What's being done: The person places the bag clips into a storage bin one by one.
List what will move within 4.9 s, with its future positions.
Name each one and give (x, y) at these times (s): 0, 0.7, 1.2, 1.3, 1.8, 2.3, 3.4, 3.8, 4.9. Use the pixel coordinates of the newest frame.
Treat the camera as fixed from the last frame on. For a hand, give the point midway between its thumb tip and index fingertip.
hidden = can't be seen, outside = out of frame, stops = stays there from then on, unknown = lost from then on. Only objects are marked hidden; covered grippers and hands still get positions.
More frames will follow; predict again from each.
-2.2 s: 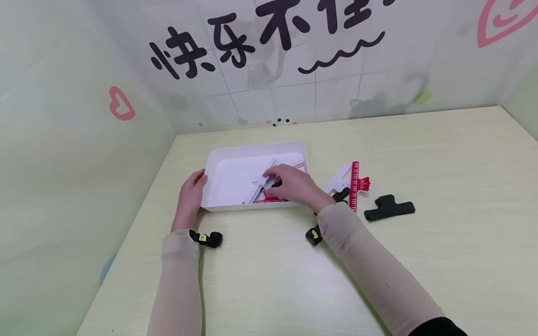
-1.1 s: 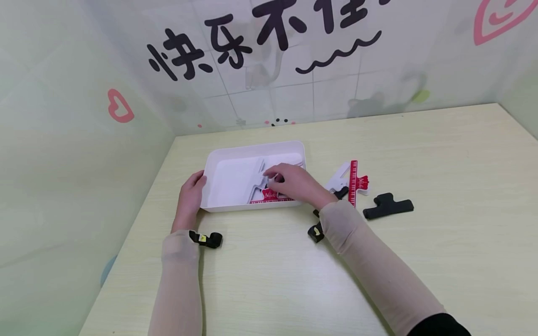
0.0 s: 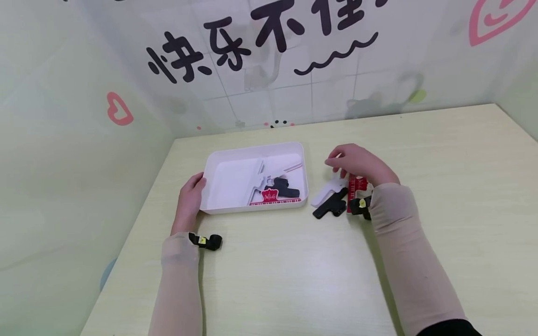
white bag clip with pink stripe: (331, 185) (329, 185) (323, 185) (323, 185) (325, 181) (328, 173) (329, 168) (328, 167) (318, 161)
right hand: (319, 163) (326, 168) (316, 175) (316, 177) (319, 172) (325, 167) (323, 163) (320, 161) (309, 156)

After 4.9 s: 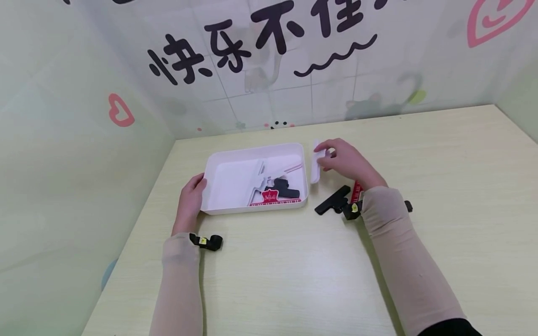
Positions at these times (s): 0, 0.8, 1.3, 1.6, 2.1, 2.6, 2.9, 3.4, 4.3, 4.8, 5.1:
white bag clip with grey stripe: (257, 184) (257, 184) (257, 184) (257, 184) (257, 184) (257, 184) (257, 184) (257, 184) (257, 184) (253, 184) (245, 181)
white bag clip with pink stripe: (317, 162) (282, 171) (274, 174) (274, 174) (274, 178) (274, 178) (274, 176) (274, 176) (272, 175) (269, 175) (264, 175)
right hand: (308, 157) (276, 165) (270, 167) (271, 169) (270, 171) (270, 172) (272, 170) (272, 169) (271, 166) (265, 173) (261, 179)

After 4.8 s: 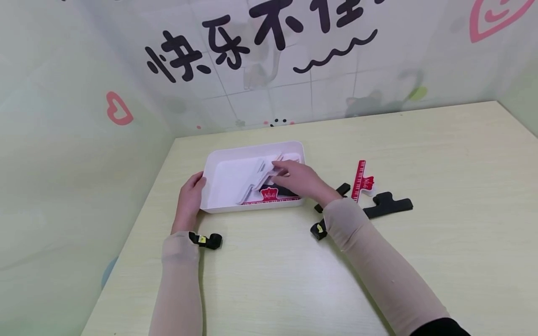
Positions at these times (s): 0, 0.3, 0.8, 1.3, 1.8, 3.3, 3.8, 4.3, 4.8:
white bag clip with grey stripe: (252, 182) (244, 179) (236, 183) (229, 179) stops
white bag clip with pink stripe: (268, 173) (264, 174) (260, 174) (252, 171) stops
red piano-pattern bag clip: (360, 182) (360, 182) (360, 182) (360, 182) (360, 182) (350, 185) (352, 183) (339, 167) (323, 160)
right hand: (264, 171) (261, 177) (261, 181) (278, 161) (318, 166) (352, 188) (354, 183) (339, 168) (323, 157)

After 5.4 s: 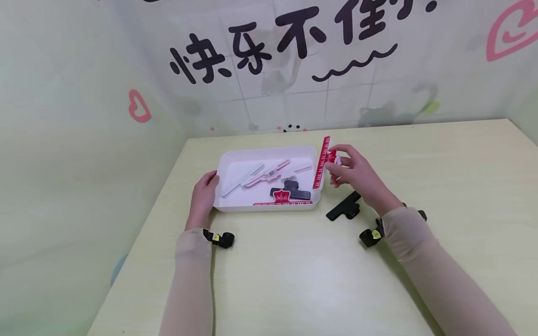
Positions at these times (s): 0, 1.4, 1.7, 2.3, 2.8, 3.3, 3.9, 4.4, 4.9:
red piano-pattern bag clip: (324, 162) (278, 171) (274, 179) (262, 190) (261, 192) (257, 193) stops
right hand: (320, 157) (269, 176) (264, 184) (258, 195) (258, 196) (260, 197) (258, 199) (266, 187) (286, 177)

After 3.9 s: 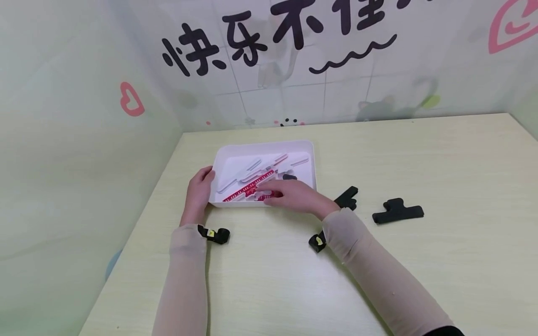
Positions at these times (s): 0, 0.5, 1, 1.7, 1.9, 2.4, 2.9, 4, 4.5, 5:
small black bag clip: (345, 199) (345, 199) (345, 199) (345, 199) (345, 199) (343, 201) (340, 202) (337, 184) (321, 170) (298, 161)
right hand: (253, 195) (261, 183) (281, 172) (315, 191) (326, 191) (334, 195) (332, 199) (331, 183) (314, 171) (292, 163)

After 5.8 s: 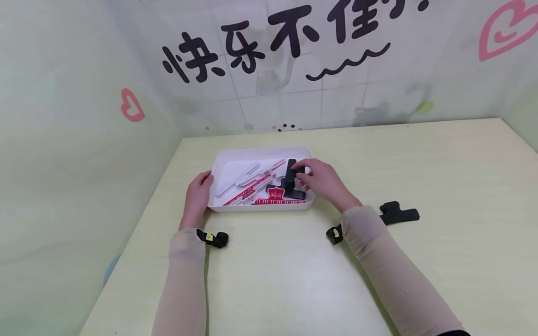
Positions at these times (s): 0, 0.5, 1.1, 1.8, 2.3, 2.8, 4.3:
small black bag clip: (292, 173) (290, 178) (294, 180) stops
right hand: (287, 172) (286, 175) (285, 178) (282, 176) (286, 171) (305, 164) (368, 194)

